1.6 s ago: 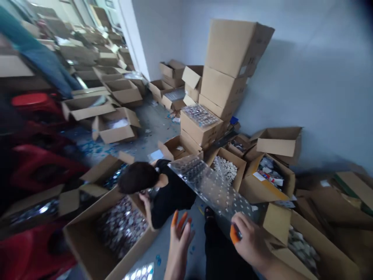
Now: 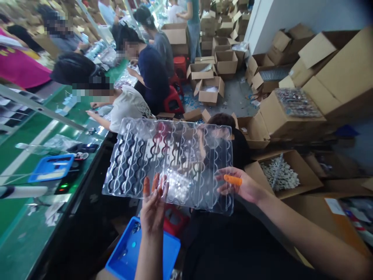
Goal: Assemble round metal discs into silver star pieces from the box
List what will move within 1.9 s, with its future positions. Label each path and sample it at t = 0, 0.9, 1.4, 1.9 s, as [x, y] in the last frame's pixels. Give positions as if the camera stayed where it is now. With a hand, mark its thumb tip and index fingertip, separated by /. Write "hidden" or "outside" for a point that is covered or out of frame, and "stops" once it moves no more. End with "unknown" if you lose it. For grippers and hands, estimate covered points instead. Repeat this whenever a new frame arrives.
clear plastic blister tray: [172, 166] [179, 192] [173, 185] [175, 185]
left hand: [157, 192]/[149, 179] [164, 198]/[158, 199] [165, 192]/[162, 193] [168, 192]/[166, 193]
right hand: [225, 179]/[219, 174] [190, 180]/[193, 177] [189, 180]/[190, 179] unknown

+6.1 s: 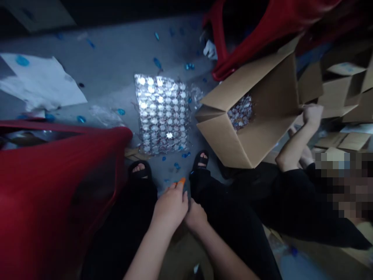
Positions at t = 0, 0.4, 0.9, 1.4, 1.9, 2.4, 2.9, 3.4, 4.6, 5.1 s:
round metal disc: hidden hidden hidden hidden hidden [224, 198] [263, 196] [274, 192] [238, 172] [250, 181]
left hand: [182, 190]/[181, 180] [166, 164]/[161, 150] [217, 272]/[216, 250] unknown
right hand: [185, 201]/[188, 198] [185, 169]/[190, 163] [212, 177]/[209, 167] [173, 171]/[169, 158] [189, 155]/[186, 142] [265, 186]/[254, 128] unknown

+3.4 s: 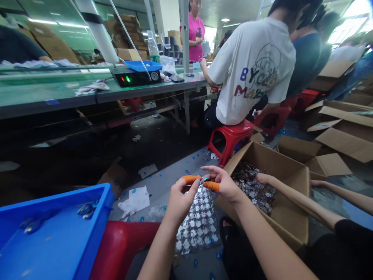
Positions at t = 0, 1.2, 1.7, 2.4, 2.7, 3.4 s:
left hand: [201, 180]/[201, 179] [207, 191]/[204, 195] [208, 189]/[206, 193] [203, 184]/[202, 186] [201, 184]/[200, 185] [196, 181]/[196, 182]
right hand: [203, 186]/[201, 169] [205, 193]/[202, 179] [208, 192]/[203, 177] [206, 185]/[201, 174] [205, 183]/[202, 172] [199, 181]/[201, 173]

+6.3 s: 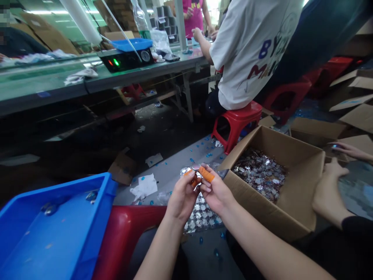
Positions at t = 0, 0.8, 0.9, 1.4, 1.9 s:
round metal disc: [196, 169] [195, 166] [197, 165] [193, 170] [194, 195]
right hand: [201, 172]/[205, 165] [198, 172]/[205, 160] [203, 170]/[206, 161] [203, 174]/[201, 160] [192, 203]/[191, 182]

